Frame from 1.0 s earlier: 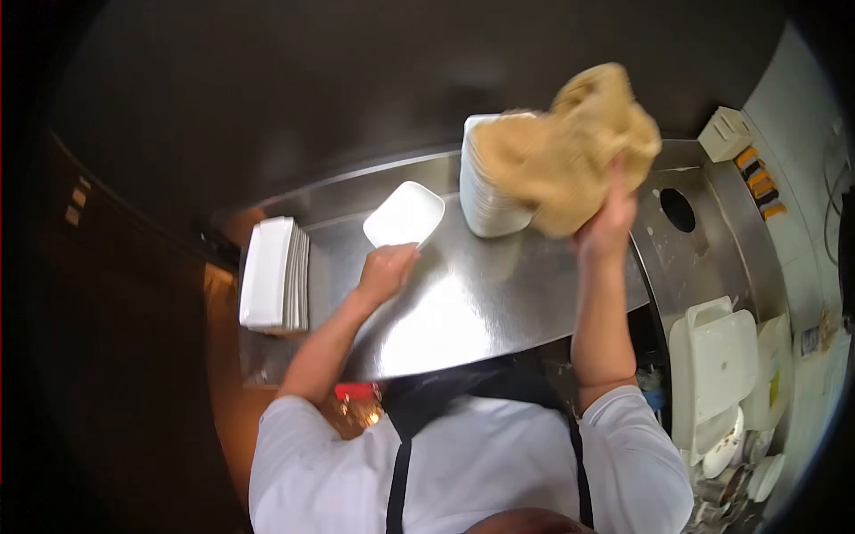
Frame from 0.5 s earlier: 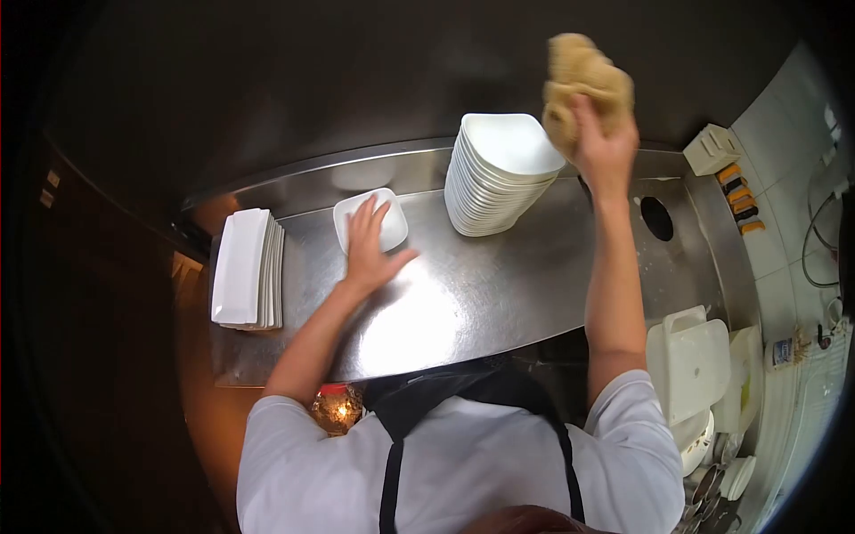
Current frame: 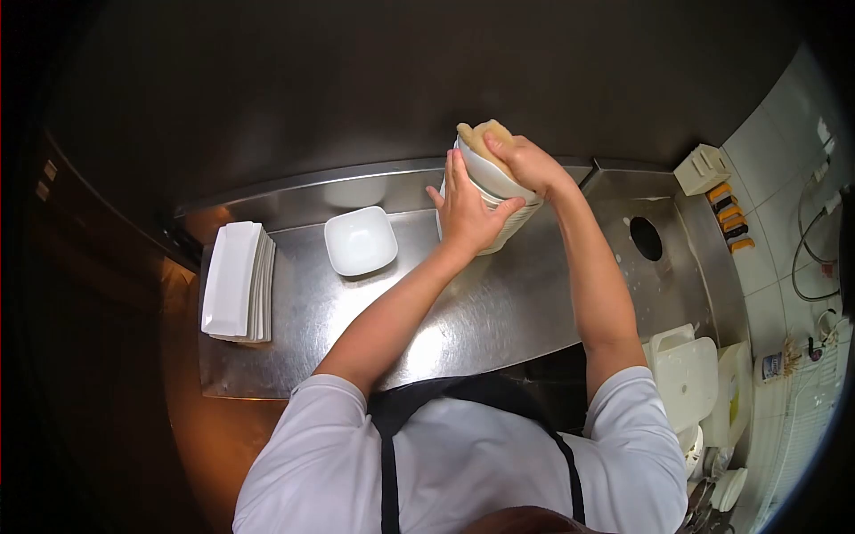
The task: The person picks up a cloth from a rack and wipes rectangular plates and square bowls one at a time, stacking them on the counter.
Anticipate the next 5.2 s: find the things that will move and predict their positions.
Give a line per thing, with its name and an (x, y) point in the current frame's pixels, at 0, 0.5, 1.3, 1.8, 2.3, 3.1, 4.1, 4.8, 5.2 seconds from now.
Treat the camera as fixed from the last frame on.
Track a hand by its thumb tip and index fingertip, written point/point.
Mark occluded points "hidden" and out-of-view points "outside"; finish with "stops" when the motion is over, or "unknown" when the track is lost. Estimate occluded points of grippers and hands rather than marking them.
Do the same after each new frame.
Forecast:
tan cloth: (489, 142) (621, 150) (449, 205) (543, 178) (489, 150) (638, 182) (390, 257) (590, 175) (484, 162)
white square bowl: (492, 171) (513, 168) (515, 149) (353, 238) (361, 237) (361, 237) hidden hidden hidden
white square bowl: hidden hidden hidden (476, 165) (489, 184) (526, 170) (326, 175) (355, 236) (361, 234)
left hand: (522, 207)/(454, 152) (497, 207)/(480, 152) (506, 242)/(517, 213) (384, 256)/(382, 245) (525, 215)/(453, 162) (513, 201)/(504, 198) (333, 224)/(341, 211) (410, 248)/(382, 229) (520, 220)/(449, 167)
right hand: (484, 137)/(479, 155) (672, 158)/(643, 123) (533, 171)/(489, 160) (594, 171)/(561, 141) (472, 149)/(479, 155) (682, 205)/(662, 166) (386, 253)/(374, 236) (619, 180)/(608, 153) (478, 145)/(465, 162)

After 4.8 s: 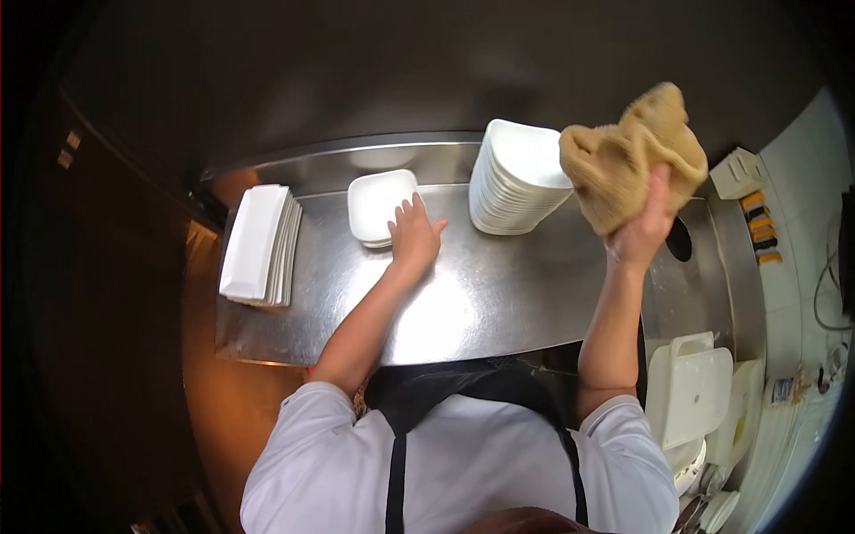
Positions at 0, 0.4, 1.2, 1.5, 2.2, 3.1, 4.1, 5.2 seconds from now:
tan cloth: (632, 160) (523, 137) (653, 157) (664, 208) (468, 254) (584, 265) (531, 282) (434, 281)
white square bowl: (532, 154) (525, 164) (542, 155) (585, 160) (399, 189) (385, 203) stops
white square bowl: hidden hidden hidden (588, 156) (588, 156) (562, 163) (441, 264) (403, 298)
left hand: (440, 222)/(412, 199) (555, 201)/(485, 140) (544, 198)/(527, 181) (575, 177)/(567, 180) (404, 238)/(407, 227) (538, 197)/(537, 165) (444, 316)/(452, 303) (427, 336)/(379, 283)
right hand: (662, 168)/(652, 140) (517, 119)/(502, 136) (703, 176)/(681, 136) (672, 231)/(689, 201) (479, 256)/(456, 237) (615, 271)/(593, 244) (565, 289)/(539, 258) (463, 241)/(425, 245)

